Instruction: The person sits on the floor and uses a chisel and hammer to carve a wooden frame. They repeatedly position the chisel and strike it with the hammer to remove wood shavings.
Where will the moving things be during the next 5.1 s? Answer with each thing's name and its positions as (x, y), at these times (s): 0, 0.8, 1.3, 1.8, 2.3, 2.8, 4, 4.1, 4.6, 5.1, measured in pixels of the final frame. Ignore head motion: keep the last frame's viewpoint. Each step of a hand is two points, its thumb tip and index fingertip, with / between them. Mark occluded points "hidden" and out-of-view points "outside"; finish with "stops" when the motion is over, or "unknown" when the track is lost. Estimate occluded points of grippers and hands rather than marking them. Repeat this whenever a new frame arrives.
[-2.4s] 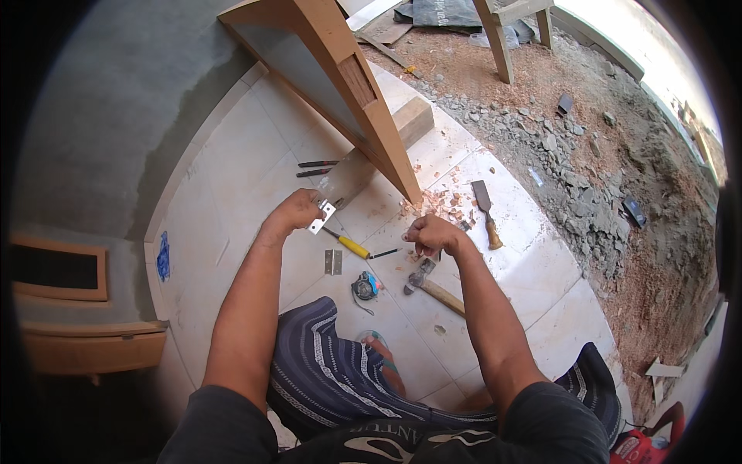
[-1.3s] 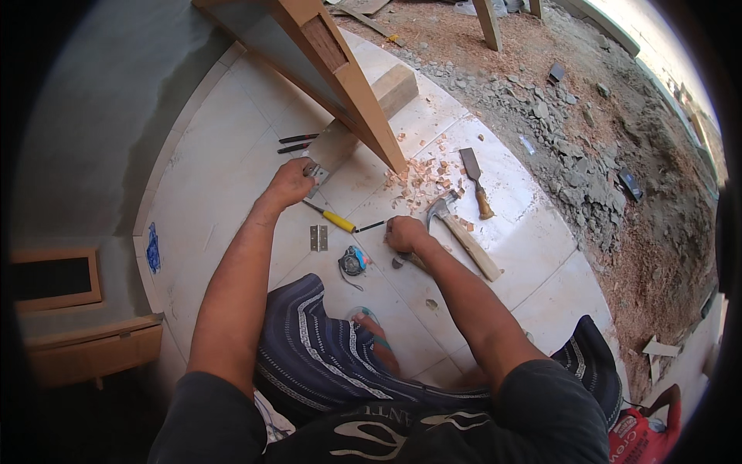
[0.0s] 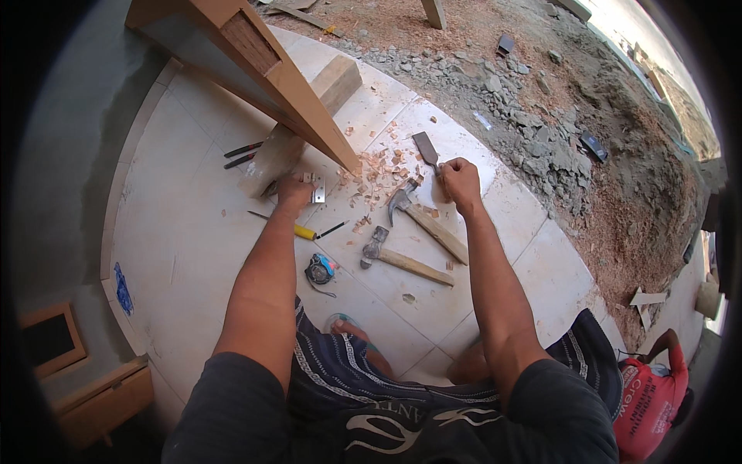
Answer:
left hand: (316, 184)/(313, 180) (302, 181)/(290, 182) (301, 189)/(286, 192) (260, 161)/(244, 164) (249, 240)/(235, 237) (389, 258)/(370, 222) (449, 436)/(416, 384) (447, 456)/(414, 413) (650, 399)/(661, 350) (582, 294)/(586, 267)
right hand: (438, 167)/(442, 173) (501, 168)/(509, 161) (575, 343)/(573, 345) (515, 417)/(509, 427) (516, 414)/(511, 428) (518, 410)/(512, 421) (529, 343)/(537, 343) (530, 340)/(538, 341) (534, 334)/(540, 335) (540, 329)/(543, 331)

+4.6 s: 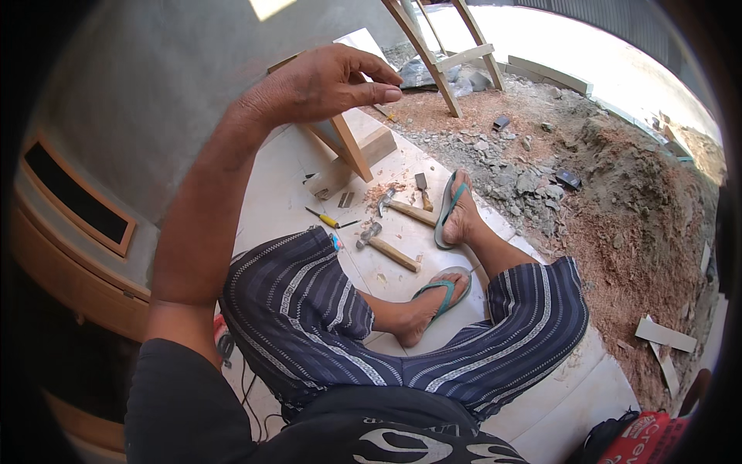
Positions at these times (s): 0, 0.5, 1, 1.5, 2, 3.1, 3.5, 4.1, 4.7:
yellow-handled chisel: (323, 217) (323, 217) (323, 217) (323, 217) (327, 218) (299, 54) (306, 51) (318, 60) (325, 63)
claw hammer with wooden handle: (407, 210) (407, 210) (407, 210) (407, 210) (408, 210) (410, 177) (422, 170) (418, 156) (380, 63)
left hand: (399, 103)/(395, 91) (507, 236)/(516, 223) (294, 190)/(292, 185) (301, 228)/(300, 225) (337, 227)/(341, 223) (310, 43)/(308, 57) (319, 37)/(314, 56) (338, 49)/(331, 64) (348, 57)/(344, 66)
right hand: (521, 386)/(530, 392) (525, 375)/(532, 382) (520, 400)/(526, 405) (588, 322)/(591, 320) (420, 211)/(424, 205) (403, 176)/(407, 176) (414, 165)/(416, 168) (409, 146)/(411, 153) (376, 66)/(382, 52)

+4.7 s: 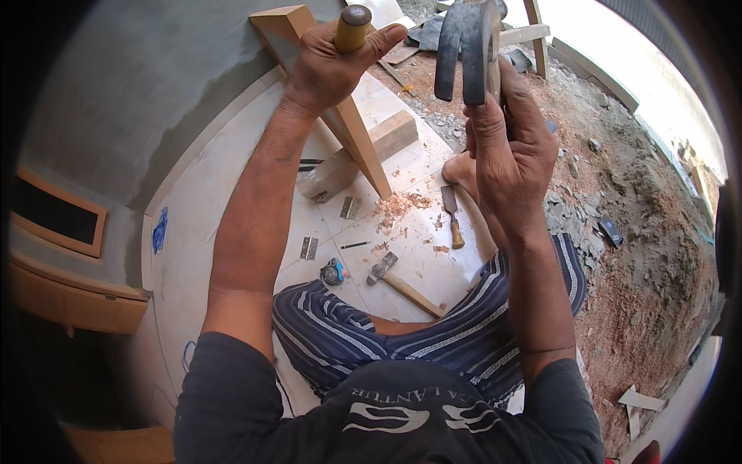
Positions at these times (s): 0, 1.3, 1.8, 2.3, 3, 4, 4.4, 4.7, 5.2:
yellow-handled chisel: (347, 49) (329, 38) (332, 41) (320, 105) (326, 131) (395, 148) (393, 145) (398, 137) (391, 137)
claw hammer with wooden handle: (487, 93) outside outside (490, 214) (492, 224) (485, 228) (484, 226) (486, 215) (457, 205)
left hand: (394, 38)/(382, 53) (363, 16)/(357, 31) (363, 19)/(359, 33) (346, 94)/(343, 88) (350, 119)/(338, 117) (434, 159)/(407, 160) (432, 154)/(403, 156) (434, 145)/(410, 144) (426, 139)/(409, 143)
right hand: (472, 94)/(478, 55) outside/(394, 7) (400, 0)/(411, 11) (492, 193)/(482, 191) (495, 201)/(487, 202) (488, 204)/(481, 206) (482, 207)/(478, 206) (477, 208)/(480, 207) (438, 200)/(446, 211)

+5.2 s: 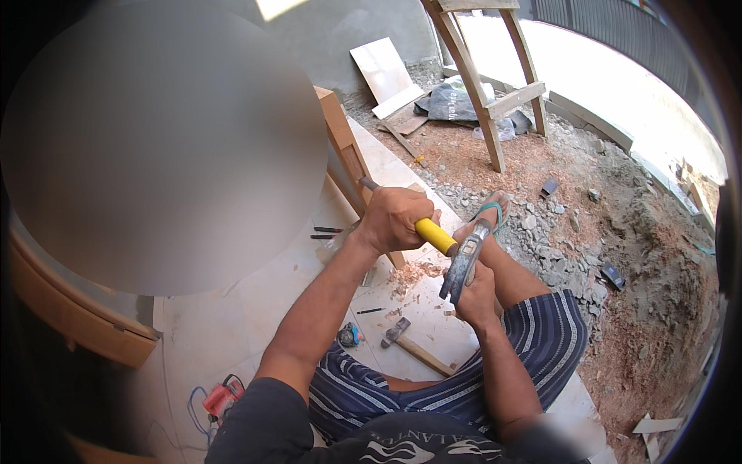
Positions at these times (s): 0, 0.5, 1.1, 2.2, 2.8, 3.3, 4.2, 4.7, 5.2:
yellow-handled chisel: (408, 216) (323, 173) (357, 132) (367, 138) (371, 136) (367, 116) (334, 105) (363, 115) (372, 122)
claw hammer with wooden handle: (466, 273) (484, 282) (484, 278) (501, 190) (452, 111) (417, 71) (474, 102) (486, 138) (421, 110)
left hand: (438, 216)/(424, 221) (354, 147)/(338, 178) (397, 118)/(373, 144) (401, 149)/(385, 154) (417, 139)/(397, 147) (407, 114)/(383, 125) (370, 90)/(340, 113) (407, 114)/(378, 134) (414, 123)/(406, 131)
right hand: (449, 269)/(456, 278) (474, 274)/(474, 276) (474, 272)/(473, 268) (504, 136)/(496, 86) (430, 123)/(434, 79) (413, 85)/(416, 70) (454, 94)/(454, 68) (475, 151)/(478, 119) (416, 125)/(425, 118)

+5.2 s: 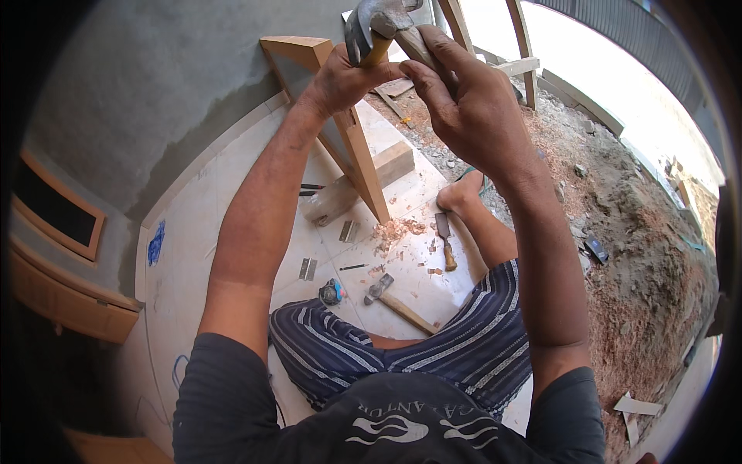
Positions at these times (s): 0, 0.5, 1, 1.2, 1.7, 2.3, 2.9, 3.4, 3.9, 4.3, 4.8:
yellow-handled chisel: (365, 67) (355, 60) (348, 54) (336, 70) (346, 52) (352, 56) (344, 54) (329, 53) (352, 49) (355, 51) (348, 44)
claw hammer with wooden handle: (417, 52) (412, 23) (398, 5) (420, 26) (472, 54) (418, 30) (403, 14) (488, 50) (487, 71) (506, 83) (413, 11)
left hand: (407, 70)/(398, 78) (395, 57)/(377, 70) (387, 44)/(360, 62) (369, 50)/(340, 71) (393, 45)/(369, 65) (398, 48)/(379, 66) (375, 36)/(355, 55) (362, 27)/(332, 54) (397, 42)/(376, 60) (401, 45)/(382, 62) (391, 27)/(361, 50)
right hand: (412, 64)/(421, 61) (408, 32)/(415, 23) (392, 18)/(403, 27) (403, 31)/(409, 26) (462, 52)/(458, 42) (414, 26)/(412, 6) (407, 15)/(407, 16) outside (470, 49)/(471, 19) outside outside

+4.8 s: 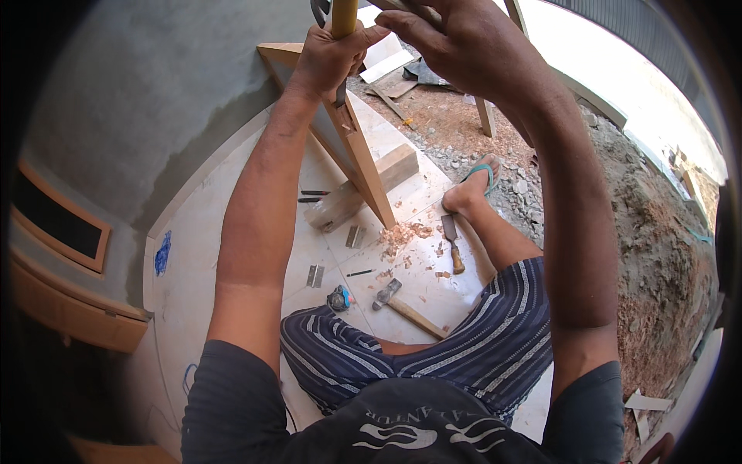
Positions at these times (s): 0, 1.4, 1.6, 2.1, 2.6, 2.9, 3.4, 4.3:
yellow-handled chisel: (342, 49) (380, 167) stops
claw hammer with wooden handle: (406, 12) (477, 273) (466, 281) (406, 266) (405, 265) (416, 276) (399, 259) (410, 266)
left hand: (386, 29)/(356, 54) (385, 188)/(384, 185) (385, 188)/(385, 185) (386, 186)/(385, 182) (381, 185)/(382, 180) (378, 186)/(380, 181) (380, 185)/(381, 182) (386, 186)/(386, 183)
right hand: outside (476, 249)/(469, 243) (465, 257)/(458, 255) (403, 243)/(404, 242) (401, 242)/(402, 244) (408, 261)/(411, 258) (398, 237)/(397, 237) (409, 248)/(409, 247)

